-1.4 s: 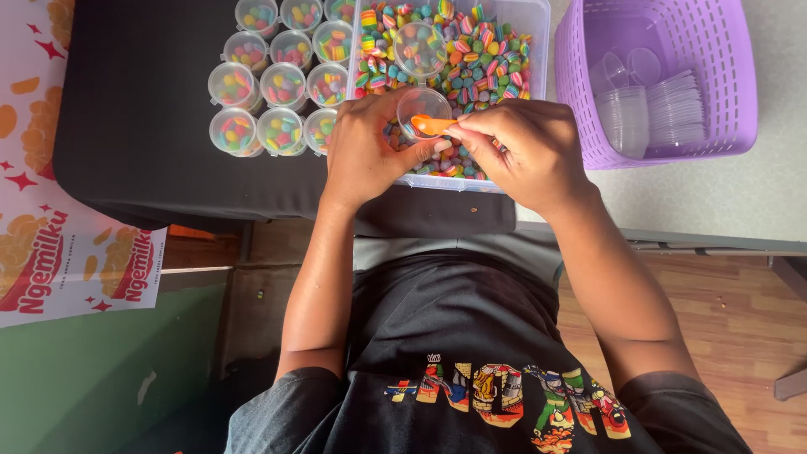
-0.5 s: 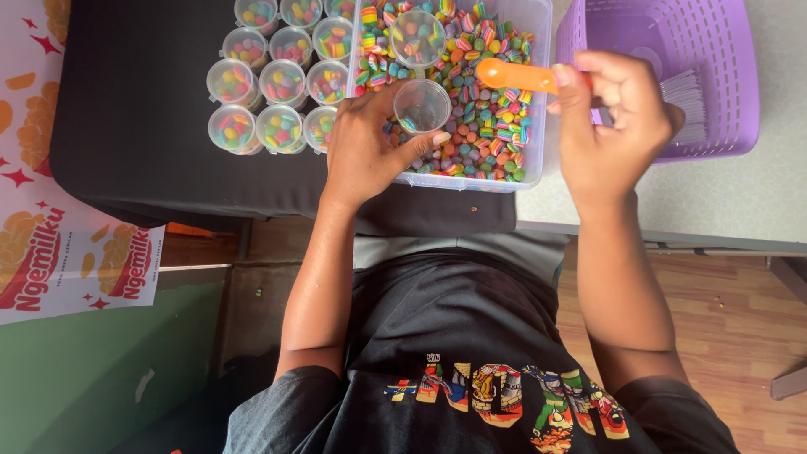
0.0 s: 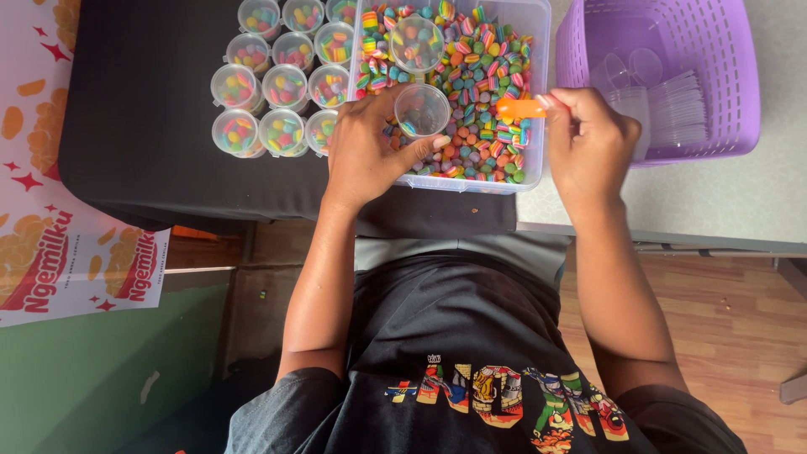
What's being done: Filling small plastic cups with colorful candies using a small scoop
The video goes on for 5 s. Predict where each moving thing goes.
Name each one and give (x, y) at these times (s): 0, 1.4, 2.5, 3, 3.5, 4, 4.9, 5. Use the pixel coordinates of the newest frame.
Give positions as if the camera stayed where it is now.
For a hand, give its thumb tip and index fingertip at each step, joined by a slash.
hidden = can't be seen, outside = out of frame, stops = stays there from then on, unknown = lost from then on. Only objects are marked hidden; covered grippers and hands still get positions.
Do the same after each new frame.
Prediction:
small orange scoop: (525, 108) (511, 125) (527, 136) (517, 145) (499, 146) (475, 146) (485, 109) (473, 109)
right hand: (549, 96)/(552, 101) (539, 121)/(529, 124) (550, 112)/(550, 116) (534, 124)/(538, 128) (512, 127)/(516, 129) (489, 121)/(493, 122) (514, 92)/(525, 87) (495, 97)/(509, 90)

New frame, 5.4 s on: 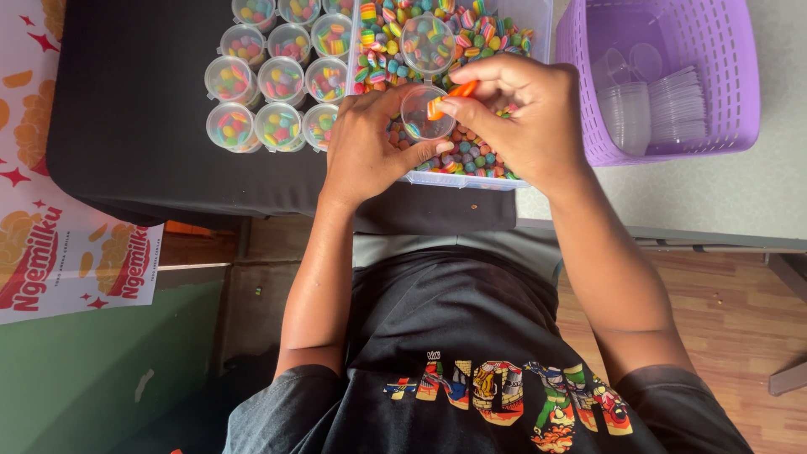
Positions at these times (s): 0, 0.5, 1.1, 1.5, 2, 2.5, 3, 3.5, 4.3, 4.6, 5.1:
clear plastic cup with hinged lid: (427, 112) (426, 112) (425, 108) (423, 103) (400, 84) (397, 82) (398, 83) (401, 84) (403, 86) (402, 86) (422, 102)
small orange scoop: (451, 98) (427, 103) (462, 90) (509, 110) (515, 127) (506, 123) (517, 106) (486, 110) (488, 106) (485, 105) (487, 92)
left hand: (451, 149)/(425, 92) (453, 147)/(426, 90) (447, 142)/(424, 88) (443, 138)/(417, 83) (428, 111)/(390, 56) (422, 107)/(382, 57) (424, 107)/(385, 60) (428, 108)/(389, 60) (427, 110)/(390, 63) (427, 110)/(390, 62) (441, 136)/(418, 79)
right hand: (442, 103)/(456, 79) (406, 95)/(414, 72) (466, 74)/(479, 47) (535, 97)/(555, 75) (541, 117)/(551, 108) (535, 112)/(545, 113) (542, 98)/(547, 96) (496, 103)/(504, 114) (501, 87)/(508, 92) (508, 88)/(515, 89) (526, 72)/(534, 69)

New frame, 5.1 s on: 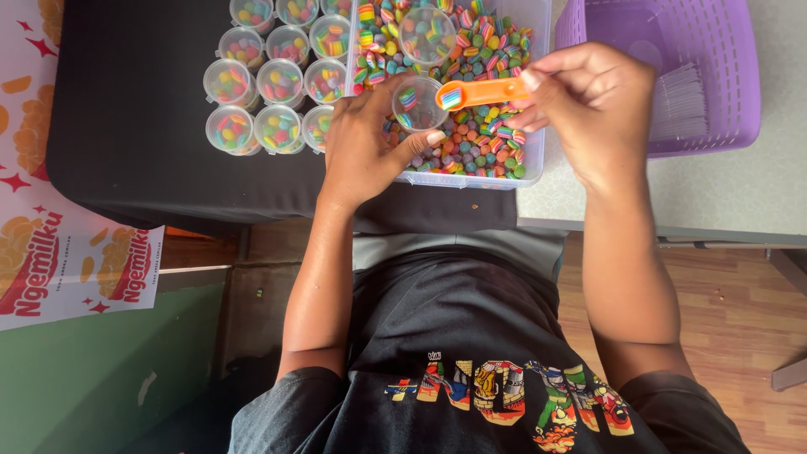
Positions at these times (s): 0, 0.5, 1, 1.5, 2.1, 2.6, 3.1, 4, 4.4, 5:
small orange scoop: (485, 92) (457, 111) (458, 97) (456, 117) (465, 110) (506, 111) (520, 98) (497, 106) (487, 101) (482, 99)
right hand: (524, 72)/(532, 69) (493, 95)/(489, 97) (505, 86)/(501, 93) (506, 103)/(494, 114) (510, 96)/(505, 100) (531, 98)/(530, 99) (546, 89)/(541, 91) (513, 94)/(514, 95) (508, 85)/(509, 87) (502, 83)/(506, 86)

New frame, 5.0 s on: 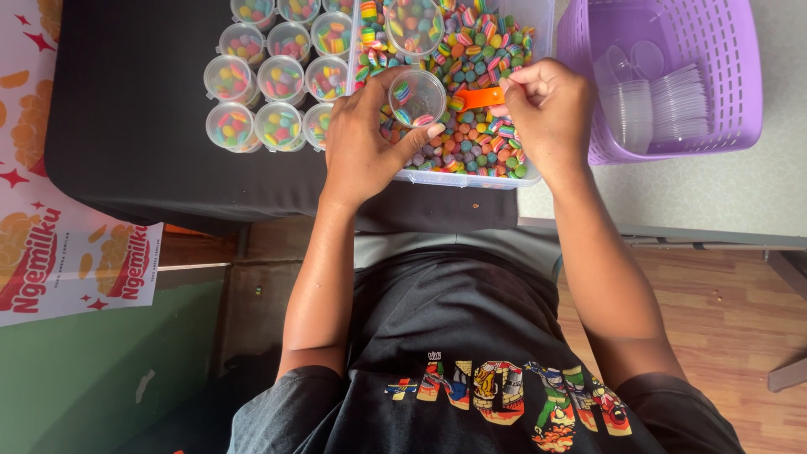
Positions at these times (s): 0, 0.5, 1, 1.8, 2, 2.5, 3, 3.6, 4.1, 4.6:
small orange scoop: (483, 97) (499, 84) (459, 93) (445, 102) (442, 101) (440, 110) (455, 105) (458, 110) (456, 107) (450, 112)
right hand: (503, 81)/(507, 84) (532, 67)/(537, 67) (484, 78)/(491, 83) (484, 105)/(475, 106) (484, 102)/(469, 103) (474, 108)/(465, 115) (483, 91)/(487, 91) (493, 95)/(494, 96) (499, 95)/(488, 100) (497, 95)/(479, 107)

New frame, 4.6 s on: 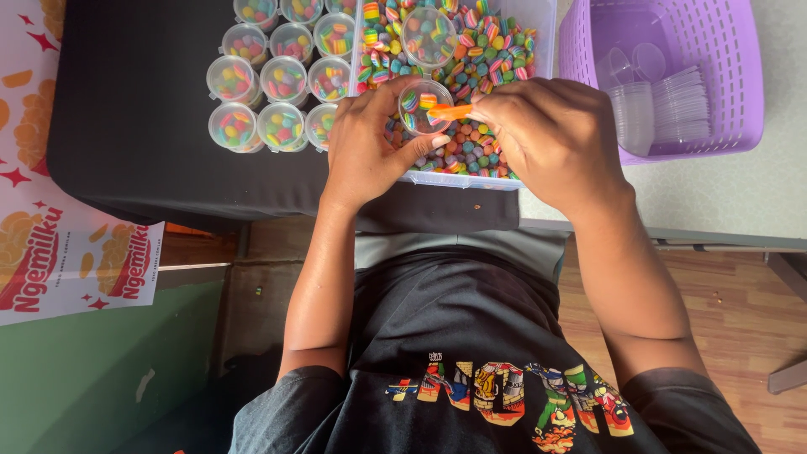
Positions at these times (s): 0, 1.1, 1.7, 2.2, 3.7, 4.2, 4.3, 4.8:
clear plastic cup with hinged lid: (425, 107) (424, 107) (424, 105) (422, 104) (398, 85) (383, 75) (381, 74) (378, 71)
small orange scoop: (453, 112) (452, 107) (448, 108) (460, 93) (521, 91) (466, 84) (452, 75) (428, 79)
left hand: (445, 139)/(422, 86) (441, 140)/(419, 82) (443, 138)/(420, 82) (441, 136)/(418, 80) (420, 109)/(388, 59) (408, 100)/(363, 45) (406, 99)/(363, 45) (404, 93)/(356, 42)
right hand: (500, 95)/(482, 108) (484, 86)/(485, 88) (479, 90)/(479, 94) (502, 78)/(499, 87) (550, 84)/(553, 85) (489, 75)/(487, 72) (474, 65)/(471, 63) (442, 66)/(447, 74)

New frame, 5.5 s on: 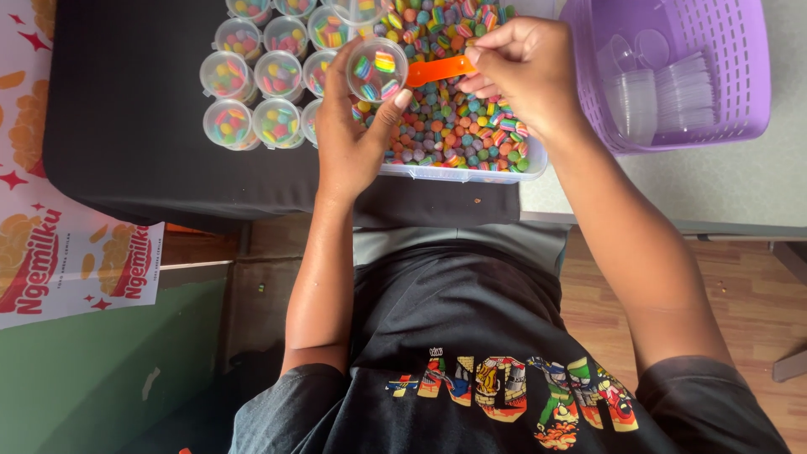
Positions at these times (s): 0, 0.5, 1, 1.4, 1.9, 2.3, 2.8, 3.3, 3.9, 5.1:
clear plastic cup with hinged lid: (377, 71) (379, 71) (381, 74) (382, 75) (386, 77) (392, 81) (391, 82) (378, 75) (379, 77) (387, 81)
small orange scoop: (438, 71) (435, 99) (420, 109) (427, 108) (463, 82) (448, 68) (435, 72) (467, 104) (424, 116) (446, 70)
left hand: (403, 94)/(361, 44) (406, 95)/(362, 44) (407, 96)/(365, 46) (407, 97)/(368, 48) (408, 100)/(371, 49) (417, 106)/(377, 53) (415, 106)/(378, 54) (402, 99)/(363, 48) (404, 98)/(365, 48) (411, 104)/(373, 54)
right hand: (465, 51)/(470, 49) (455, 87)/(456, 87) (444, 108)/(438, 112) (440, 97)/(442, 101) (492, 74)/(491, 66) (484, 59)/(483, 54) (467, 71)/(464, 74) (492, 97)/(488, 96) (445, 114)/(442, 119) (481, 66)/(481, 61)

